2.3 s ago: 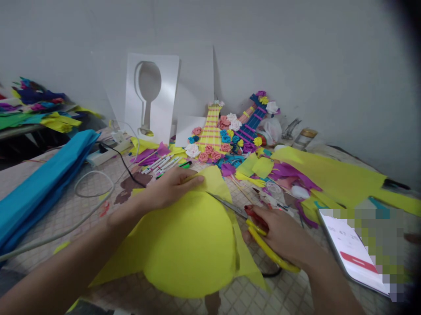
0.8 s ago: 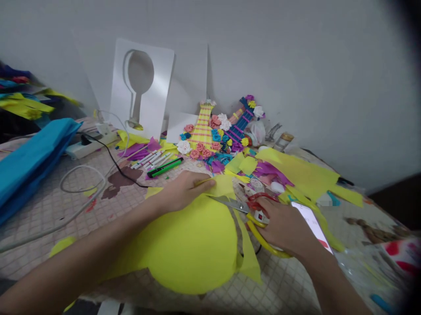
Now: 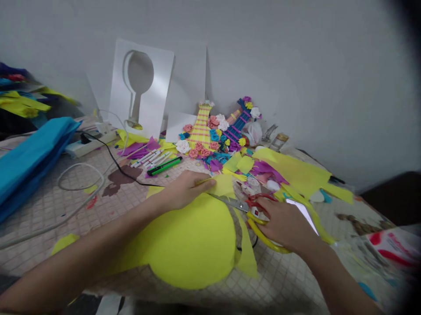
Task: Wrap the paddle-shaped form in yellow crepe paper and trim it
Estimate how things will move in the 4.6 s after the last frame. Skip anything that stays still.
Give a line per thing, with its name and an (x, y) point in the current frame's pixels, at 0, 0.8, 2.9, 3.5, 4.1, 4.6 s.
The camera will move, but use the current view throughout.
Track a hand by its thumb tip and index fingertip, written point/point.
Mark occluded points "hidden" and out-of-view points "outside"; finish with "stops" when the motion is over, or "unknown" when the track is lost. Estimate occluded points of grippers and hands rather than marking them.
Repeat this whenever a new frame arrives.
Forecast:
paddle-shaped form covered in yellow crepe paper: (183, 239) (183, 241) (175, 252) (163, 254) (205, 261) (202, 237)
scissors with red and yellow handles: (251, 214) (251, 209) (249, 213) (261, 238) (285, 277) (305, 290)
left hand: (216, 182)/(200, 192) (218, 186)/(202, 195) (145, 276)/(155, 271) (140, 270)/(131, 242) (202, 268)/(187, 243) (193, 226)/(186, 206)
right hand: (249, 217)/(254, 205) (247, 217)/(254, 200) (243, 223)/(243, 208) (255, 245)/(255, 240) (280, 284)/(279, 282) (297, 299)/(292, 302)

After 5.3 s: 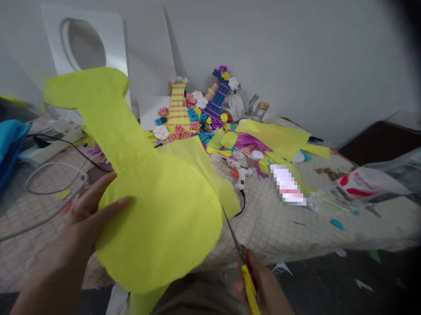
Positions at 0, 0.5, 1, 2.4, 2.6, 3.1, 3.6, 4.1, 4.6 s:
paddle-shaped form covered in yellow crepe paper: (148, 201) (140, 211) (137, 210) (151, 223) (152, 225) (153, 225) (157, 225) (153, 225) (159, 227)
scissors with red and yellow handles: (244, 265) (251, 267) (250, 261) (249, 246) (249, 244) (254, 241) (255, 238) (263, 245) (259, 245)
left hand: (138, 193)/(125, 173) (135, 218)/(119, 196) (131, 223)/(117, 199) (136, 232)/(118, 212) (138, 233)/(119, 213) (138, 234)/(120, 215) (143, 233)/(127, 214) (143, 234)/(124, 215) (145, 237)/(127, 216)
right hand: (231, 275)/(231, 259) (239, 277)/(243, 259) (242, 271)/(246, 250) (243, 251)/(251, 237) (247, 247)/(252, 236) (255, 247)/(256, 235) (255, 242)/(258, 233) (255, 254)/(260, 237) (256, 253)/(256, 238)

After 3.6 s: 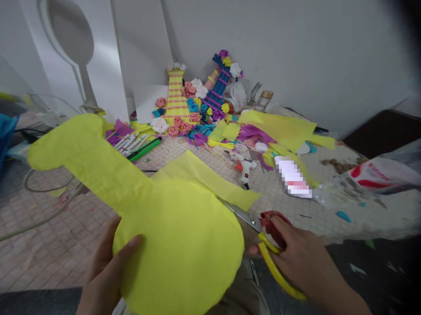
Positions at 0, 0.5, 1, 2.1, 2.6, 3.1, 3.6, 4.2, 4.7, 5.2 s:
paddle-shaped form covered in yellow crepe paper: (159, 224) (154, 224) (161, 226) (162, 229) (165, 230) (169, 234) (169, 234) (163, 231) (165, 235) (163, 235)
scissors with red and yellow handles: (262, 234) (270, 241) (266, 240) (266, 240) (266, 239) (268, 242) (269, 242) (271, 244) (270, 242) (273, 246)
left hand: (144, 234)/(126, 213) (144, 235)/(123, 214) (147, 238)/(126, 216) (151, 240)/(129, 219) (155, 241)/(135, 221) (156, 242)/(138, 223) (153, 241)/(137, 223) (156, 244)/(138, 226) (151, 241)/(136, 227) (151, 242)/(132, 227)
right hand: (262, 238)/(265, 229) (262, 250)/(266, 233) (263, 249)/(263, 233) (263, 243)/(266, 230) (264, 242)/(265, 229) (264, 247)/(265, 229) (266, 245)/(269, 232) (266, 250)/(269, 236) (267, 245)/(270, 232) (271, 252)/(275, 239)

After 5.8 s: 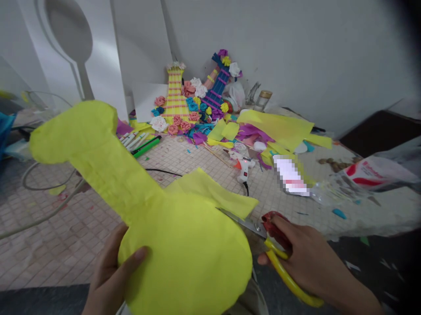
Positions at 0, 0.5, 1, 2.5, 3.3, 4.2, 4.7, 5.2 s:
paddle-shaped form covered in yellow crepe paper: (167, 233) (171, 236) (171, 236) (179, 238) (184, 241) (184, 243) (181, 244) (187, 246)
left hand: (154, 239)/(136, 224) (153, 241)/(139, 222) (154, 240)/(138, 222) (164, 243)/(150, 221) (161, 242)/(152, 216) (163, 240)/(154, 218) (162, 240)/(153, 218) (167, 243)/(157, 221)
right hand: (265, 245)/(268, 232) (264, 242)/(268, 228) (263, 242)/(268, 232) (262, 245)/(262, 234) (264, 240)/(266, 226) (262, 259)/(267, 229) (260, 249)/(263, 231) (262, 248)/(260, 227)

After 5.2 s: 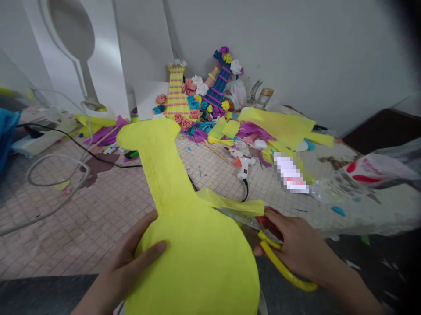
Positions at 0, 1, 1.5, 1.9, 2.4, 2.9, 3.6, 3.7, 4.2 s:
paddle-shaped form covered in yellow crepe paper: (187, 238) (187, 238) (188, 240) (188, 240) (190, 242) (194, 245) stops
left hand: (169, 234)/(159, 215) (170, 236)/(162, 218) (168, 239)/(161, 220) (168, 240)/(163, 220) (171, 243)/(167, 222) (172, 250)/(171, 225) stops
right hand: (261, 242)/(259, 222) (261, 239)/(260, 222) (258, 244)/(260, 223) (258, 241)/(260, 223) (257, 243)/(260, 226) (256, 248)/(258, 227) (263, 246)/(259, 231) (261, 247)/(258, 229) (258, 251)/(262, 223)

